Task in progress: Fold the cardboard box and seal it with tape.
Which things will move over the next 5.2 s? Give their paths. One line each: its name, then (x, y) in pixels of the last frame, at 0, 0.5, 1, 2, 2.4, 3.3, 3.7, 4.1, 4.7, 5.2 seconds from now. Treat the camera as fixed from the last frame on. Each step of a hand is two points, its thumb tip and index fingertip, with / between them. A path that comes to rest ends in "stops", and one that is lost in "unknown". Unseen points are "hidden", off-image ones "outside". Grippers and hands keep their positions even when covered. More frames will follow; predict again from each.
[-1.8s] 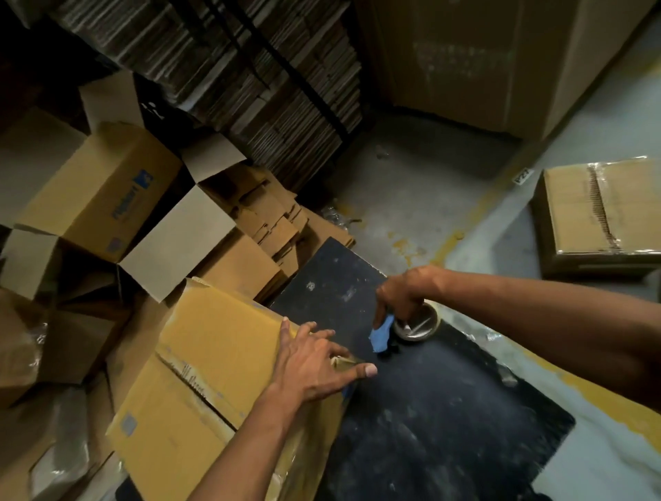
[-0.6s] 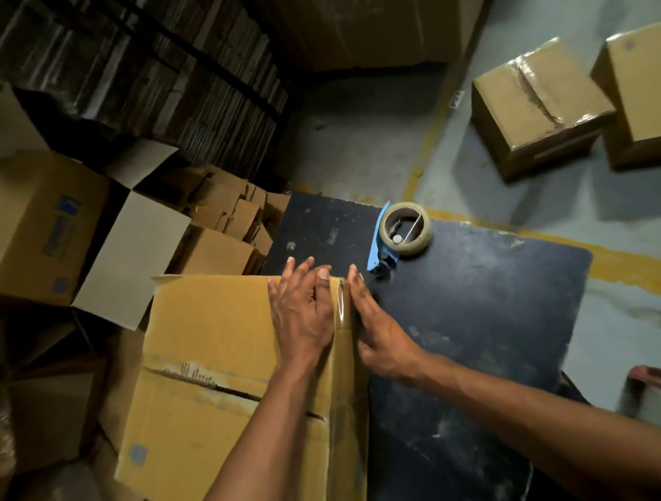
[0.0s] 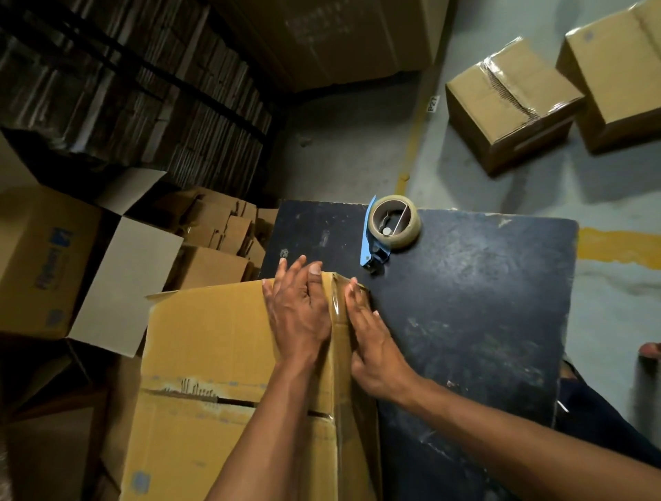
yellow-brown cardboard box: (251, 398) (256, 395) (255, 398) (239, 426) (233, 448) (226, 474) (230, 471) (232, 465) (234, 468) (237, 449)
left hand: (312, 268)/(318, 264) (306, 270)/(302, 257) (307, 271)/(304, 258) (255, 458)/(249, 432) outside outside outside outside outside outside
right hand: (350, 348)/(348, 285) (318, 271)/(321, 266) (349, 291)/(338, 271) (333, 355)/(303, 303) (332, 482)/(286, 433) outside/(291, 439) outside/(293, 438) outside/(296, 462) outside/(289, 490) outside/(302, 487)

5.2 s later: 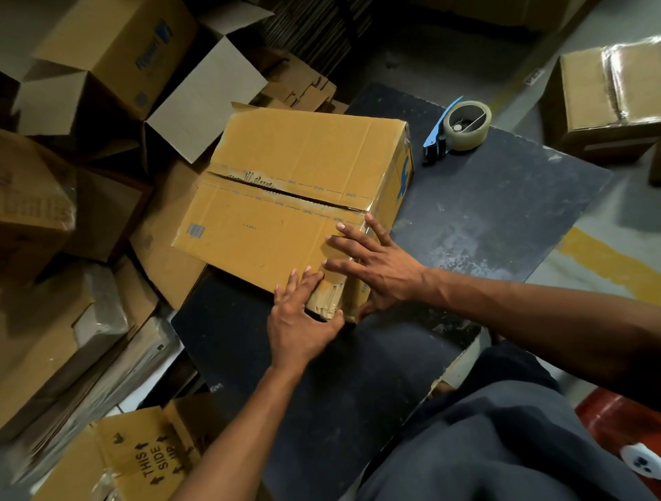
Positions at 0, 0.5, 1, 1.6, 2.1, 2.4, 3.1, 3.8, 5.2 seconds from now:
yellow-brown cardboard box: (296, 207) (296, 204) (296, 206) (294, 209) (292, 203) (301, 209) (287, 261) (284, 232) (298, 236)
blue tape dispenser with tape roll: (460, 128) (460, 128) (460, 128) (460, 128) (460, 128) (460, 128) (460, 128) (460, 128) (459, 153)
left hand: (341, 312)/(319, 272) (338, 327)/(314, 274) (320, 308)/(314, 276) (331, 304)/(330, 279) (363, 253)/(341, 221) (337, 246)/(336, 242) (383, 214)/(331, 200) (293, 294)/(264, 272) (381, 214)/(349, 194)
right hand: (353, 313)/(327, 253) (338, 302)/(325, 252) (339, 292)/(324, 255) (342, 292)/(327, 254) (370, 192)/(355, 161) (366, 207)/(366, 193) (302, 125)/(303, 108) (367, 266)/(395, 253) (460, 136)/(448, 138)

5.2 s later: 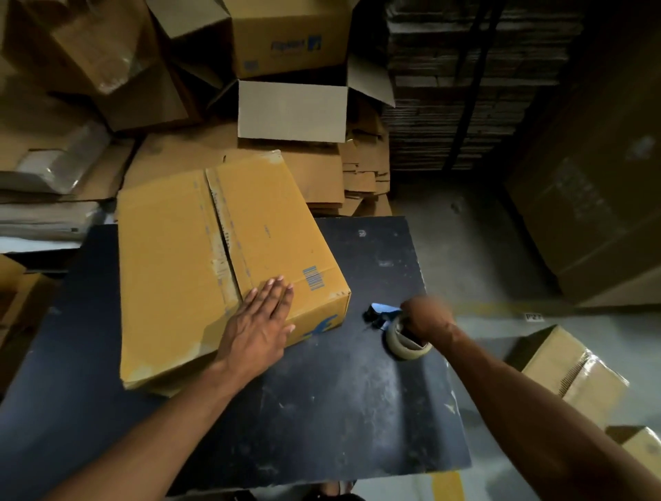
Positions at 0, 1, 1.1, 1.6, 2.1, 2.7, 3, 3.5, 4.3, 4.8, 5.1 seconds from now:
blue tape dispenser with tape roll: (400, 331) (308, 336) (268, 340) (181, 331) (185, 350) (161, 355) (157, 359) (164, 359) (165, 359) (271, 318) (277, 317)
left hand: (288, 323)/(283, 285) (273, 322)/(287, 329) (237, 332)/(254, 336) (91, 355)/(99, 360) (88, 384)/(84, 396) (81, 386)/(85, 399) (108, 385)/(113, 395) (132, 382)/(140, 405) (161, 373)/(164, 342) (166, 368)/(170, 339) (253, 350)/(243, 315)
right hand: (408, 322)/(402, 313) (331, 362)/(319, 318) (284, 365)/(282, 317) (229, 338)/(193, 310) (226, 340)/(187, 331) (206, 342)/(169, 333) (201, 340)/(164, 338) (210, 344)/(173, 341) (216, 340)/(178, 341) (296, 306)/(270, 300) (296, 309)/(276, 300)

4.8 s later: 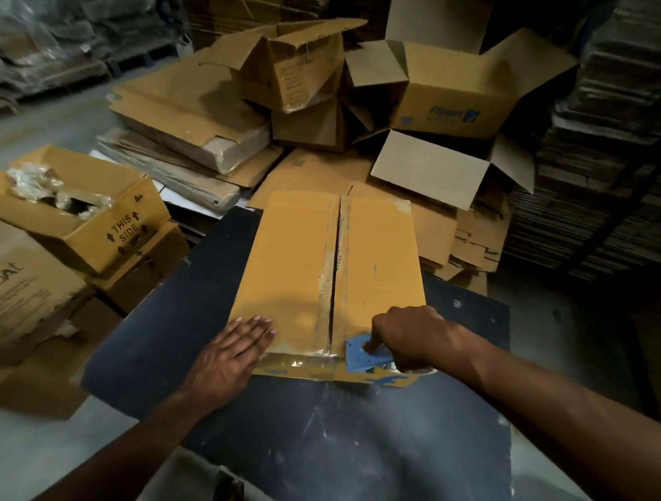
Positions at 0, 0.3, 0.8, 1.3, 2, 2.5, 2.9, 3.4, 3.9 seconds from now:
yellow-brown cardboard box: (333, 286) (328, 287) (328, 285) (328, 285) (333, 290) (343, 281) (346, 278) (341, 284) (327, 278)
blue tape dispenser with tape roll: (372, 353) (372, 355) (433, 357) (437, 359) (474, 381) (498, 387) (481, 420) (468, 408) (487, 406)
left hand: (259, 350)/(270, 327) (331, 371)/(335, 335) (336, 364)/(345, 341) (377, 371)/(393, 342) (410, 383)/(391, 352) (443, 400)/(435, 362) (472, 405)/(427, 369) (450, 341)/(441, 339) (430, 334)/(443, 330)
right hand: (391, 352)/(368, 334) (391, 354)/(373, 336) (456, 363)/(427, 342) (465, 369)/(431, 348) (498, 388)/(470, 363) (480, 390)/(470, 372) (486, 402)/(472, 401) (477, 401)/(460, 385) (384, 392)/(435, 371)

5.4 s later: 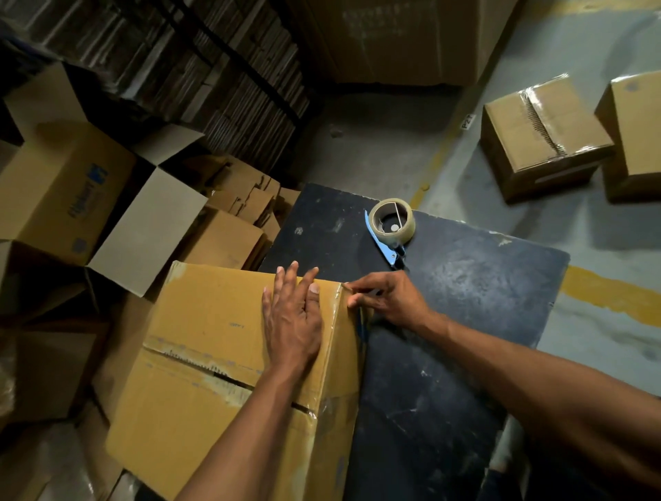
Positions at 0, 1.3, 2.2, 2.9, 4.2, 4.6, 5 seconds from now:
yellow-brown cardboard box: (240, 382) (234, 411) (235, 420) (235, 413) (228, 410) (215, 428) (242, 398)
left hand: (312, 287)/(313, 267) outside/(244, 477) outside outside/(255, 497) outside outside/(213, 498) (163, 455)/(151, 471)
right hand: (350, 301)/(347, 287) (316, 404)/(286, 351) outside/(253, 467) outside/(262, 499) outside/(263, 494) outside/(247, 482) (206, 320)/(236, 272)

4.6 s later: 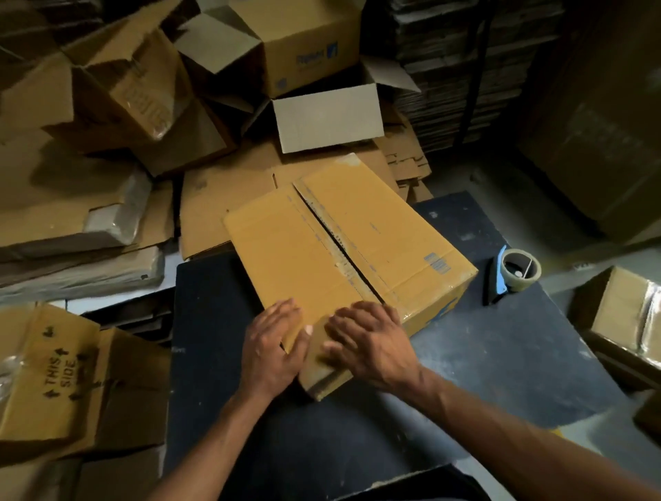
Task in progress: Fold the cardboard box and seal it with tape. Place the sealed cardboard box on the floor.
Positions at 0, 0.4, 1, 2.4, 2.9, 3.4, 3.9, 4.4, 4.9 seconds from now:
yellow-brown cardboard box: (346, 269) (347, 269) (390, 180) outside outside outside outside outside outside
left hand: (307, 325)/(300, 304) (286, 254)/(259, 256) (320, 155)/(295, 148) outside outside outside outside outside outside
right hand: (328, 344)/(331, 315) (376, 207)/(406, 198) (461, 144)/(471, 149) outside outside outside outside outside outside

